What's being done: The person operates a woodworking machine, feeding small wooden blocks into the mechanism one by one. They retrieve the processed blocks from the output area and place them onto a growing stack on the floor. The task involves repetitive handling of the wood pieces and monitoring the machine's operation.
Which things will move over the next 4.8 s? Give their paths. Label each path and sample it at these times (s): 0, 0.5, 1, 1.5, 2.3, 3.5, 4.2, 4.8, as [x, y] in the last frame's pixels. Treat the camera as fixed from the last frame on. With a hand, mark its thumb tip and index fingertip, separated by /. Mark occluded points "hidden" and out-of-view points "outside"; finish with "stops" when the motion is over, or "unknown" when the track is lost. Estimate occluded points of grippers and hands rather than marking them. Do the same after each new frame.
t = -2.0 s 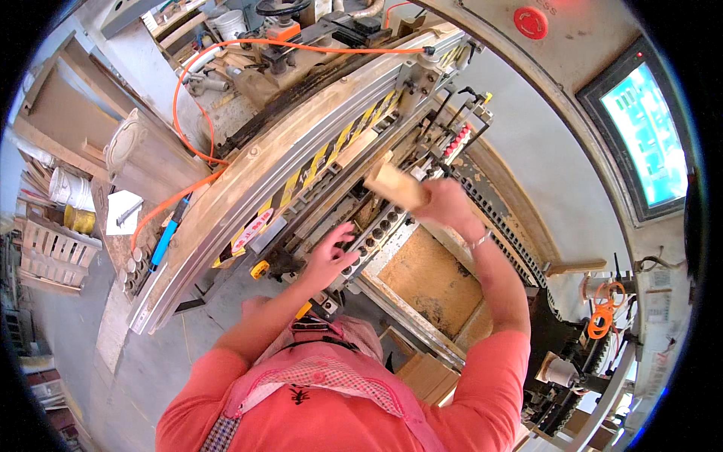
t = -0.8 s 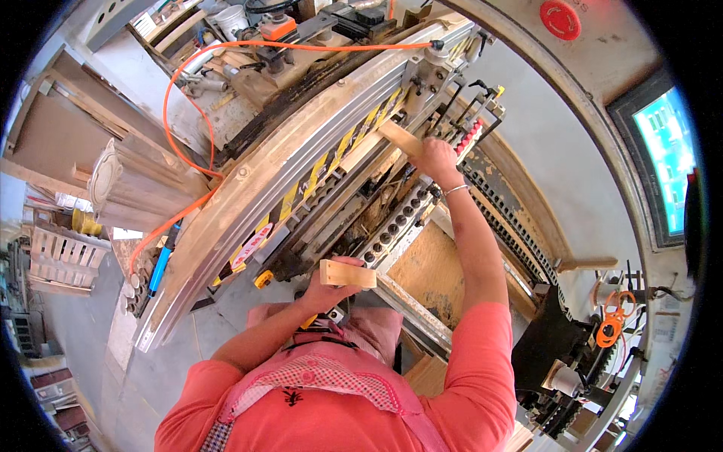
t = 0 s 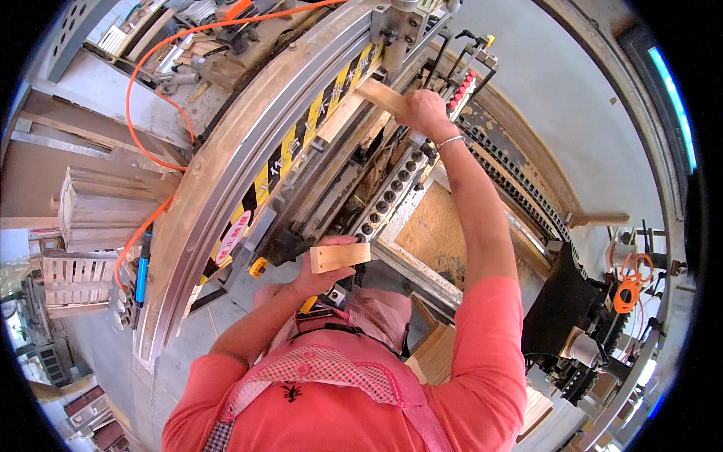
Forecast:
small wooden block: [341, 257] [340, 257] [342, 257] [341, 258] [348, 253] [184, 274] [183, 273] hidden
small wooden block: [384, 97] [382, 97] [383, 97] [381, 97] [389, 97] hidden hidden [397, 106]
left hand: [353, 272]/[348, 241] [353, 271]/[349, 242] [354, 271]/[350, 242] [353, 271]/[350, 243] [363, 268]/[359, 239] [171, 274]/[173, 272] [179, 268]/[179, 270] [274, 297]/[272, 286]
right hand: [400, 119]/[413, 109] [395, 117]/[410, 108] [397, 116]/[410, 107] [396, 117]/[408, 108] [399, 110]/[412, 102] [432, 251]/[438, 242] [432, 285]/[442, 280] [427, 143]/[440, 133]

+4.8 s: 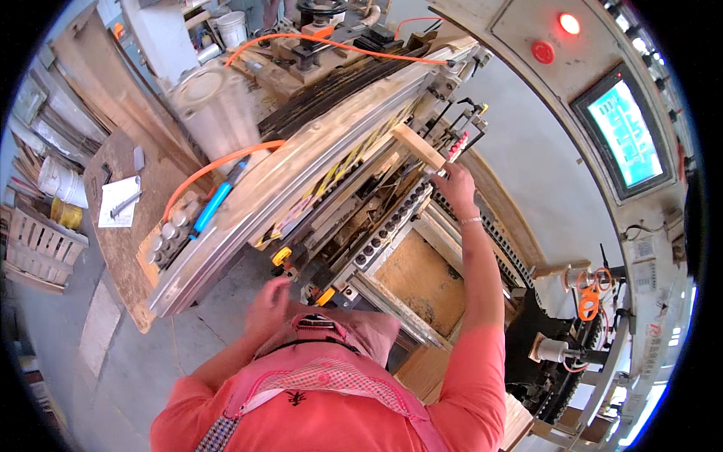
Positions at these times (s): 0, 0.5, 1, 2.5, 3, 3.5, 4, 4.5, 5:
small wooden block: [418, 147] [408, 140] [412, 137] [408, 135] [411, 135] [411, 136] [410, 137] [430, 146] hidden
left hand: [287, 291]/[285, 281] [352, 271]/[353, 246] [352, 272]/[349, 247] [351, 275]/[348, 248] [350, 278]/[346, 251] [351, 277]/[347, 249] [351, 278]/[348, 251] [347, 263]/[352, 239] [351, 250]/[358, 226]
right hand: [436, 178]/[447, 172] [414, 159]/[425, 152] [418, 156]/[430, 151] [415, 152]/[425, 148] [414, 150]/[424, 148] [414, 149]/[425, 147] [413, 151]/[426, 148] [411, 195]/[426, 185] [405, 432]/[410, 433]

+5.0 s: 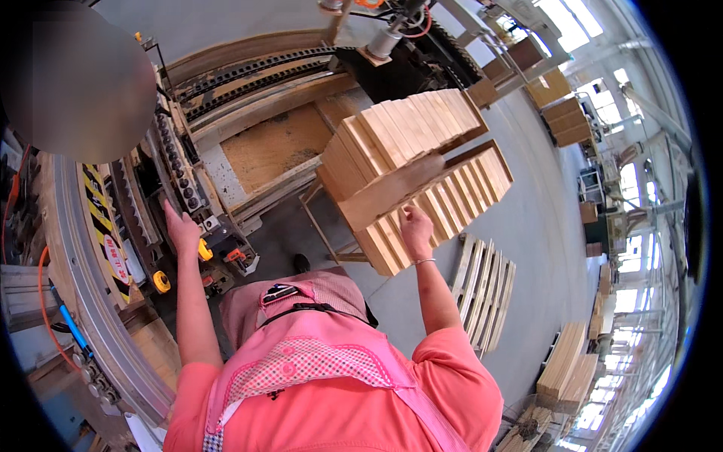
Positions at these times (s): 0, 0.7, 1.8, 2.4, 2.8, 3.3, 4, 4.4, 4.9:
small wooden block: hidden hidden hidden hidden [116, 103] [156, 187] [172, 202] stops
small wooden block: hidden [432, 209] [245, 129] [116, 122] [125, 117] [166, 172] [122, 121] stops
left hand: [184, 213]/[165, 200] [175, 213]/[159, 199] [194, 214]/[175, 202] [195, 224]/[174, 209] [192, 216]/[167, 208] [186, 184]/[172, 182] [200, 205]/[179, 202] stops
right hand: [402, 214]/[406, 209] [433, 223]/[442, 215] [267, 139]/[264, 120] [131, 115]/[131, 106] [142, 107]/[140, 98] [188, 161]/[172, 155] [137, 118]/[135, 108] [135, 120]/[137, 104] [130, 123]/[134, 107]

